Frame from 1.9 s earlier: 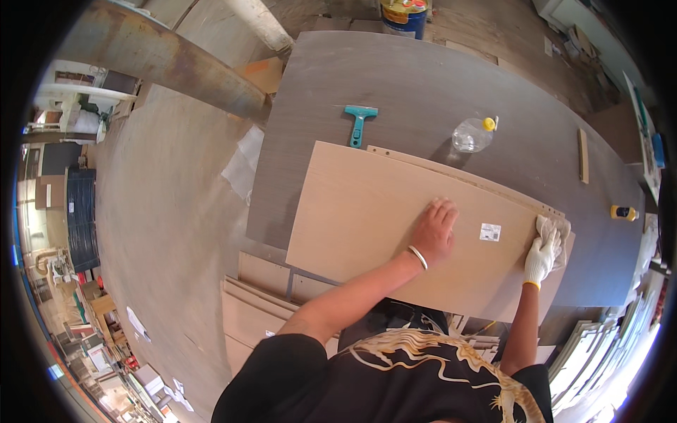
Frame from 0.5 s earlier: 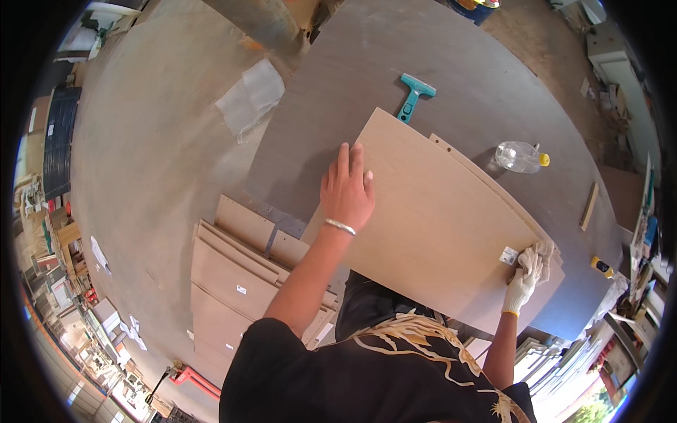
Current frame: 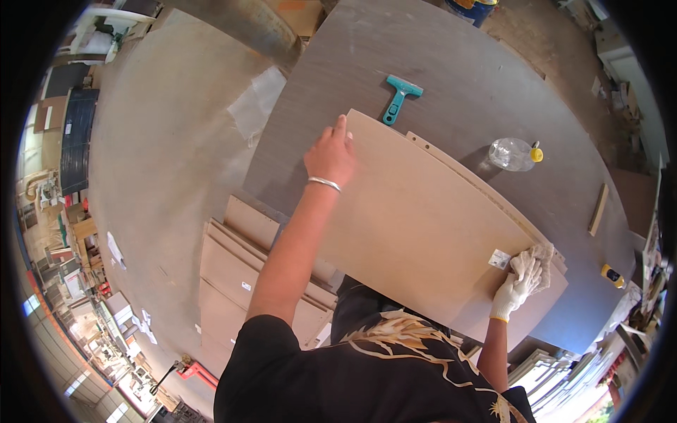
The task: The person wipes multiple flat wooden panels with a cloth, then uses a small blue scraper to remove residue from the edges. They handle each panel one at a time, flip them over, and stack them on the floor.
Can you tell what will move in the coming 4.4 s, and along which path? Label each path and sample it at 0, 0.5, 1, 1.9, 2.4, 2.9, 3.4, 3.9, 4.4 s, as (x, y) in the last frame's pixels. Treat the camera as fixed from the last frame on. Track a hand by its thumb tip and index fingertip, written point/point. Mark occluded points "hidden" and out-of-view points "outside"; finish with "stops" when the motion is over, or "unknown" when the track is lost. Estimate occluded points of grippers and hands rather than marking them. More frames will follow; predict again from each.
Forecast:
teal hand scraper: (399, 96) (399, 96) (399, 96) (386, 130) (374, 120) (376, 115) (376, 116) (347, 155) (374, 116)
left hand: (348, 135)/(339, 120) (337, 114)/(336, 126) (341, 129)/(340, 134) (414, 267)/(414, 231) (413, 261)/(413, 228) stops
right hand: (517, 272)/(532, 257) (513, 278)/(534, 258) (412, 115)/(425, 117) (411, 139)/(391, 123) (398, 115)/(377, 112) (397, 110)/(376, 110) (400, 109)/(378, 109) (372, 138)/(351, 139) (396, 110)/(375, 110)

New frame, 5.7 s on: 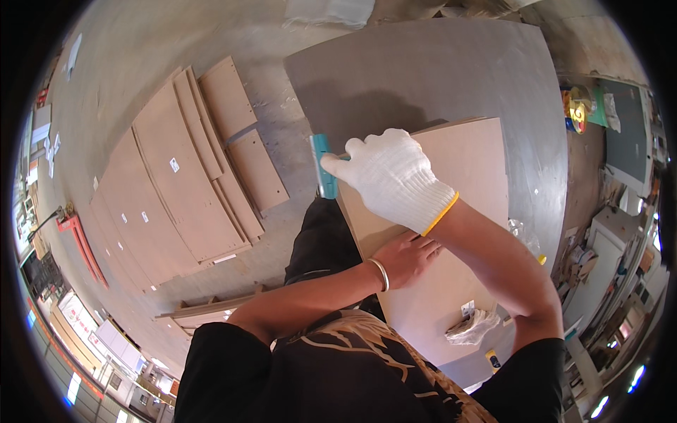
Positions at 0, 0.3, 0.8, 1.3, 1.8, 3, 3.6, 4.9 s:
teal hand scraper: (330, 166) (467, 171) (485, 144) (484, 141) (496, 147) (379, 248) (415, 172) (405, 360)
left hand: (424, 264)/(438, 245) (426, 263)/(442, 239) (416, 269)/(436, 245) (416, 273)/(436, 247) (405, 274)/(424, 252) (366, 319)/(385, 309) (356, 310)/(382, 304) (354, 300)/(383, 296)
right hand: (366, 174)/(345, 156) (471, 198)/(474, 168) (486, 163)/(494, 143) (485, 162)/(489, 149) (502, 170)/(506, 146) (383, 271)/(387, 246) (410, 218)/(423, 182) (402, 372)/(407, 364)

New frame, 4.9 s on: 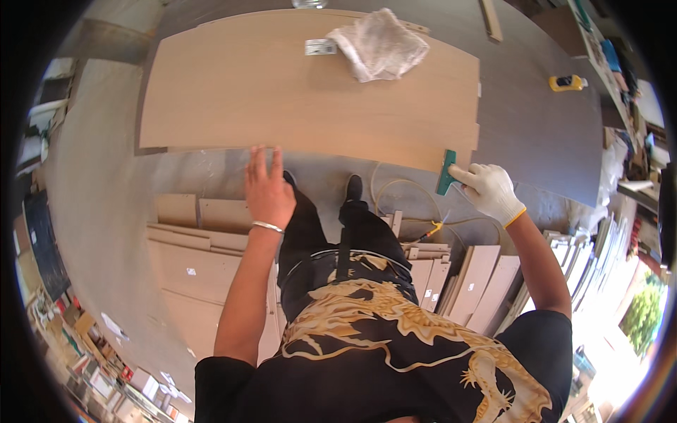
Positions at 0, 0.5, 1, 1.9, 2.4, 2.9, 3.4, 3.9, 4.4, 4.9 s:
teal hand scraper: (452, 173) (326, 149) (228, 139) (425, 93) (485, 139) (493, 122) stops
beige wiping cloth: (379, 45) (379, 45) (379, 45) (379, 45) (379, 45) (380, 39) (397, 24) (401, 77) (386, 51) (368, 20)
clear plastic bottle with yellow cap: (309, 3) (309, 3) (309, 3) (309, 3) (309, 3) (309, 3) (309, 3) outside outside outside
left hand: (280, 181)/(277, 148) (276, 215)/(269, 190) (251, 239)/(245, 222) (221, 175)/(220, 144) (213, 191)/(218, 159) (208, 92)/(214, 71) (279, 14)/(278, 0) (315, 8)/outside outside outside
right hand: (466, 186)/(454, 171) (342, 157)/(326, 146) (236, 142)/(227, 136) (410, 116)/(429, 94) (482, 142)/(489, 140) (367, 74)/(374, 46) (433, 53)/(416, 39) (399, 84)/(409, 83) (402, 59)/(397, 53) (389, 27)/(376, 17)

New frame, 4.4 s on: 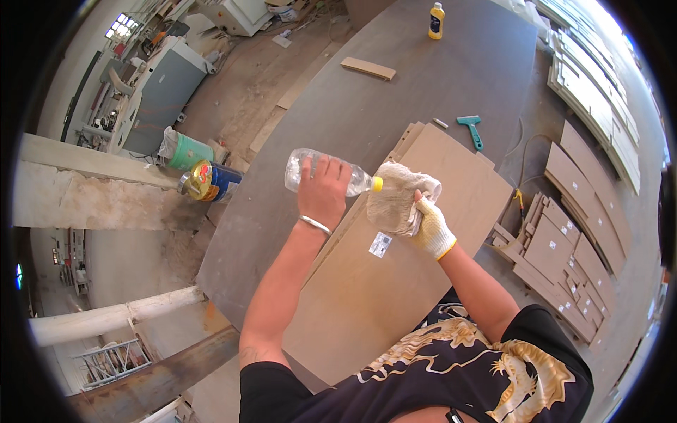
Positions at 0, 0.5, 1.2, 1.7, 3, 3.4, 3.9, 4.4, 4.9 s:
beige wiping cloth: (402, 199) (373, 199) (423, 140) (470, 160) (289, 347) (282, 341) (342, 378) (434, 303) (462, 241)
clear plastic bottle with yellow cap: (328, 174) (313, 204) (297, 228) stops
left hand: (334, 182)/(341, 168) (312, 215)/(307, 200) (319, 272)/(298, 262) (380, 321)/(356, 309) (401, 302)/(387, 295) (399, 297)/(379, 288) (394, 293)/(372, 285) (382, 377)/(377, 371) (398, 310)/(377, 289)
right hand: (417, 193)/(403, 187) (388, 190)/(369, 189) (416, 157)/(412, 148) (460, 181)/(458, 162) (305, 362)/(302, 358) (298, 358)/(300, 353) (349, 374)/(347, 373) (444, 315)/(429, 318) (463, 267)/(457, 261)

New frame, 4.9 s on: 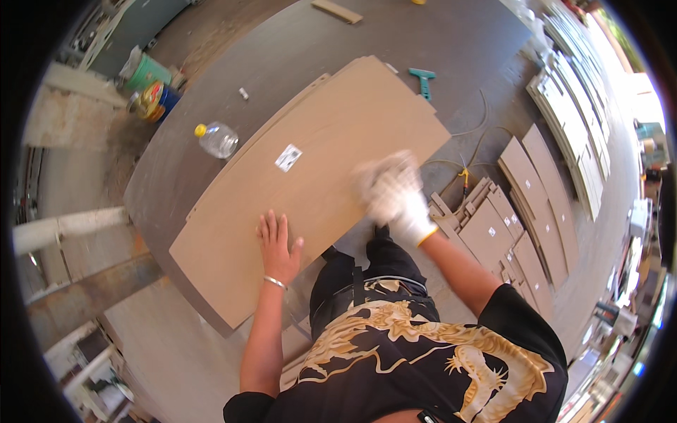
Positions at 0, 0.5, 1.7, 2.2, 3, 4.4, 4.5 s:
light brown wooden panel: (296, 185) (296, 185) (258, 123) (293, 171) (299, 178) stops
beige wiping cloth: (385, 180) (500, 137) (480, 211) (466, 218) (386, 40) (158, 294) (203, 336)
left hand: (303, 242)/(283, 213) (316, 240)/(299, 210) (200, 136)/(184, 143) (241, 132)/(227, 143) (288, 223)/(272, 197) (322, 182)/(309, 164) (308, 172)/(295, 157)
right hand: (383, 209)/(377, 200) (415, 159)/(411, 149) (473, 210)/(467, 203) (461, 227)/(456, 219) (374, 82)/(378, 68) (229, 289)/(222, 293) (232, 304)/(226, 308)

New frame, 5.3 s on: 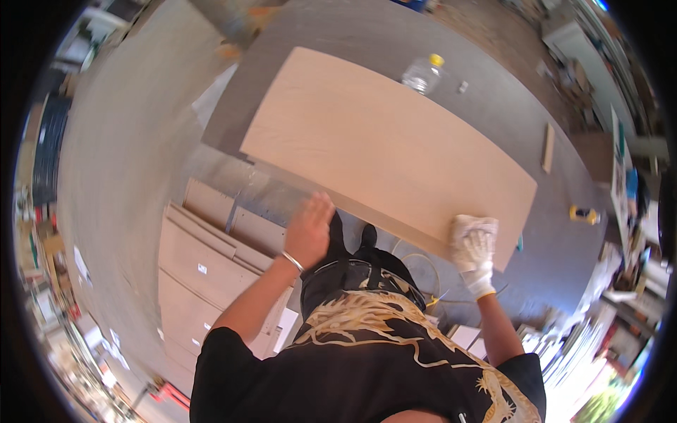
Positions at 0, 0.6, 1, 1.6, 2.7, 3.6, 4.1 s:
light brown wooden panel: (397, 159) (394, 153) (381, 183) (361, 152) (322, 285) (284, 325) (254, 338)
beige wiping cloth: (474, 238) (541, 249) (550, 240) (540, 285) (417, 372) hidden hidden
left hand: (331, 233)/(333, 206) (356, 211)/(369, 182) (369, 253)/(379, 232) (355, 176)/(310, 169) (311, 362)/(294, 373) (263, 415)/(263, 421) (230, 403)/(231, 408)
right hand: (458, 250)/(464, 227) (509, 225)/(511, 214) (531, 207)/(528, 196) (512, 214)/(519, 203) (430, 86)/(416, 65) (228, 250)/(227, 229) (245, 336)/(254, 340)

